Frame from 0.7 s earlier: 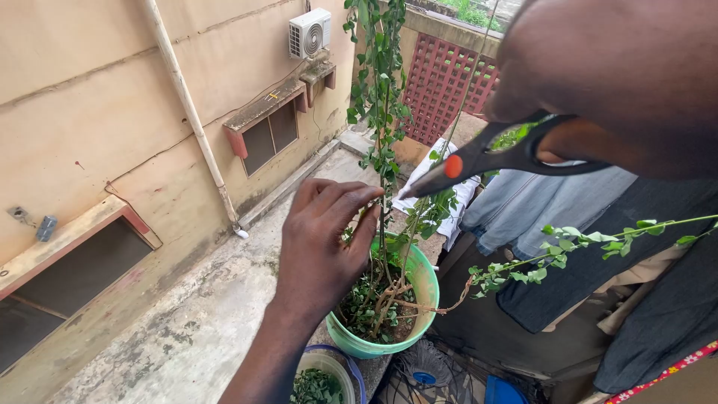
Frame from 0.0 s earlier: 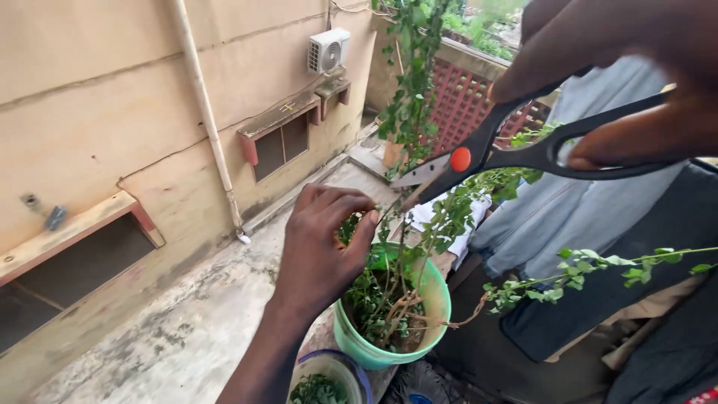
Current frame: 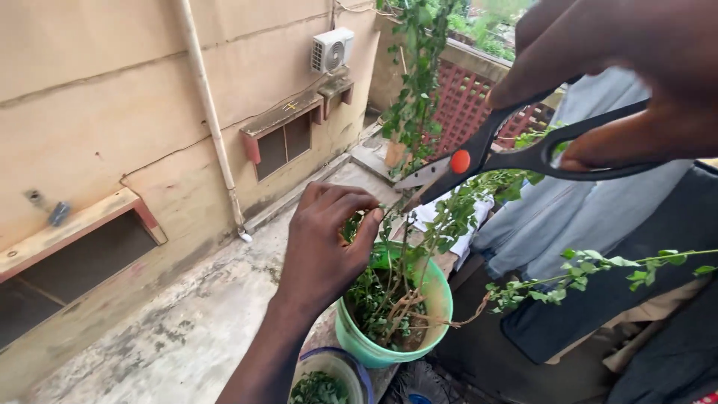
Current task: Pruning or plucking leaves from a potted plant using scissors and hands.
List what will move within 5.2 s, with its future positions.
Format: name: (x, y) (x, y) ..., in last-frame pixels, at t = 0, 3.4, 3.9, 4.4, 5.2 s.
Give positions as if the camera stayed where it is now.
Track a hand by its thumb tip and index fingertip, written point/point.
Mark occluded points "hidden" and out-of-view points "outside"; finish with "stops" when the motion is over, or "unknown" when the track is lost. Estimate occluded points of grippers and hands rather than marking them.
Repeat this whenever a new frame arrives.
black scissors with orange pivot: (497, 155) hidden hidden outside outside
left hand: (376, 215)/(374, 210) (419, 268)/(416, 253) (436, 306)/(433, 249) (436, 346)/(424, 303) unknown

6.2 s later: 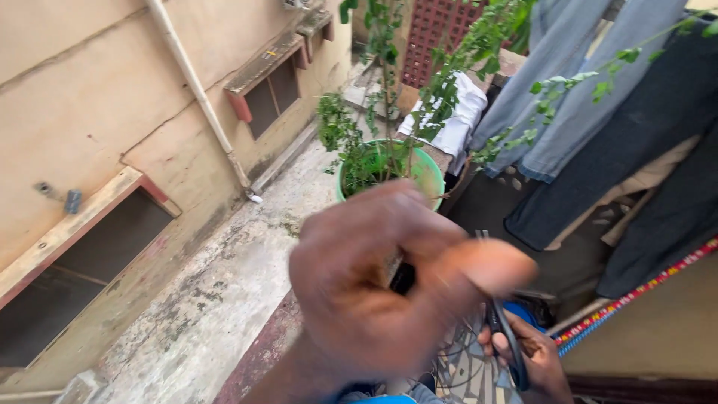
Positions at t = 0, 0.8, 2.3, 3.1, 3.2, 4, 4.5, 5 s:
black scissors with orange pivot: hidden (463, 308) (420, 204) (406, 181) (406, 179) (458, 141) (446, 189) (451, 137)
left hand: (495, 259)/(461, 259) (333, 191)/(323, 177) (357, 91)/(352, 82) (356, 90)/(355, 83) (359, 92)/(356, 83) (359, 89)/(358, 84) (342, 101)/(355, 90) (357, 58)/(355, 38)

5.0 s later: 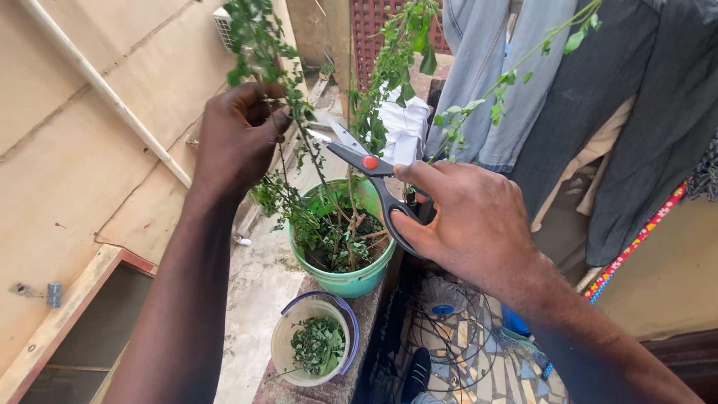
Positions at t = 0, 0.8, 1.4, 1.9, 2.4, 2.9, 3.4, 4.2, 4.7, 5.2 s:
black scissors with orange pivot: (385, 175) (397, 164) (419, 205) (373, 188) (371, 186) (372, 195) (391, 189) (404, 230) (396, 228) (384, 249)
left hand: (284, 111)/(279, 91) (299, 122)/(292, 102) (309, 126)/(296, 100) (304, 116)/(298, 106) (315, 114)/(302, 94) (318, 114)/(308, 92) (312, 109)/(310, 96) (284, 148)/(290, 119) (313, 153)/(288, 114) (341, 147)/(326, 120)
right hand: (395, 218)/(401, 176) (423, 203)/(408, 157) (418, 229)/(421, 198) (412, 190)/(381, 202) (402, 190)/(377, 199) (391, 207)/(388, 217) (413, 201)/(409, 210) (424, 246)/(412, 254) (414, 250)/(405, 257) (389, 271)/(381, 270)

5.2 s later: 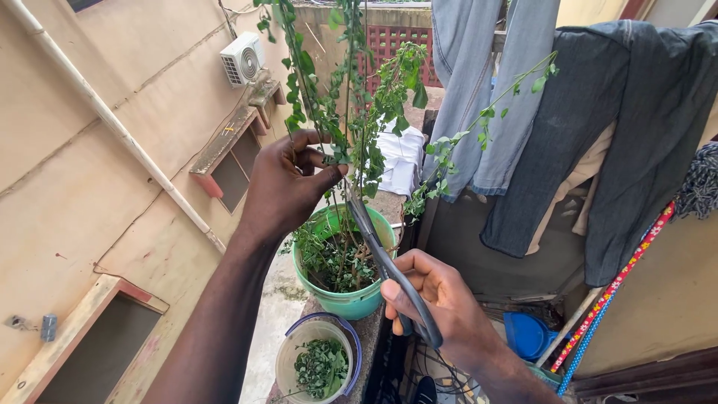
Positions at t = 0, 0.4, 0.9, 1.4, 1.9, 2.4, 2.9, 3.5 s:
black scissors with orange pivot: (386, 264) (373, 268) (375, 255) (373, 253) (378, 286) (393, 261) (413, 231) (418, 224)
left hand: (344, 169)/(330, 145) (344, 161)/(339, 168) (360, 159)/(345, 161) (360, 156)/(349, 160) (353, 153)/(341, 162) (334, 153)/(322, 139) (333, 168)/(336, 156) (342, 171)/(317, 190)
right hand: (391, 284)/(384, 284) (378, 287)/(371, 287) (375, 276)/(370, 274) (370, 276)/(371, 269) (378, 306)/(372, 308) (413, 287)/(393, 287) (443, 247)/(429, 256) (450, 232)/(431, 240)

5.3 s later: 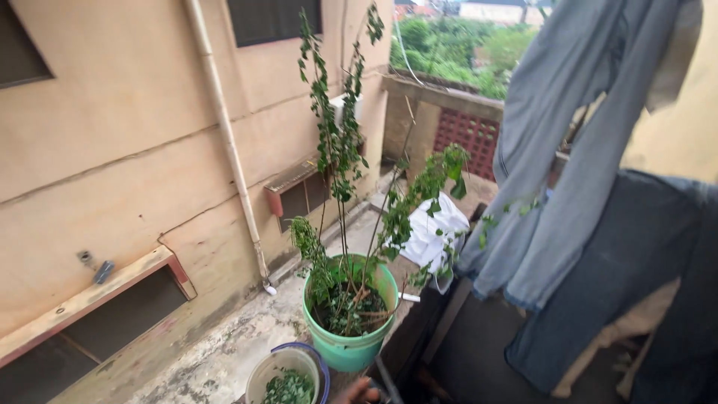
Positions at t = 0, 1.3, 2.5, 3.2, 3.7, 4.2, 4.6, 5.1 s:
black scissors with orange pivot: hidden outside outside (301, 387) outside outside stops

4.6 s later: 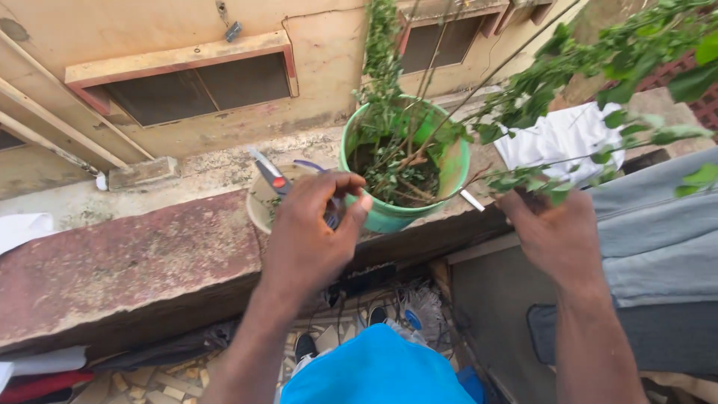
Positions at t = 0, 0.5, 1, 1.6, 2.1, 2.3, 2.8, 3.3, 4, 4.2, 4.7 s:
small bunch of green leaf clippings: hidden hidden hidden (430, 130) (391, 122) hidden hidden hidden hidden hidden hidden
left hand: (368, 201)/(358, 186) (385, 155)/(380, 143) (388, 146)/(383, 135) (424, 139)/(425, 113) (394, 127)/(392, 112) (394, 126)/(374, 127) (396, 134)/(394, 126) (451, 152)/(433, 124) (409, 132)/(410, 130) (405, 133)/(404, 126) (401, 133)/(398, 129)
right hand: (507, 193)/(505, 192) (424, 169)/(420, 153) (447, 145)/(447, 149) (446, 138)/(429, 122) (450, 162)/(438, 156) (424, 165)/(424, 158) (427, 169)/(431, 166) (474, 132)/(460, 124) (459, 157)/(447, 161) (438, 156)/(431, 160) (420, 156)/(405, 156)

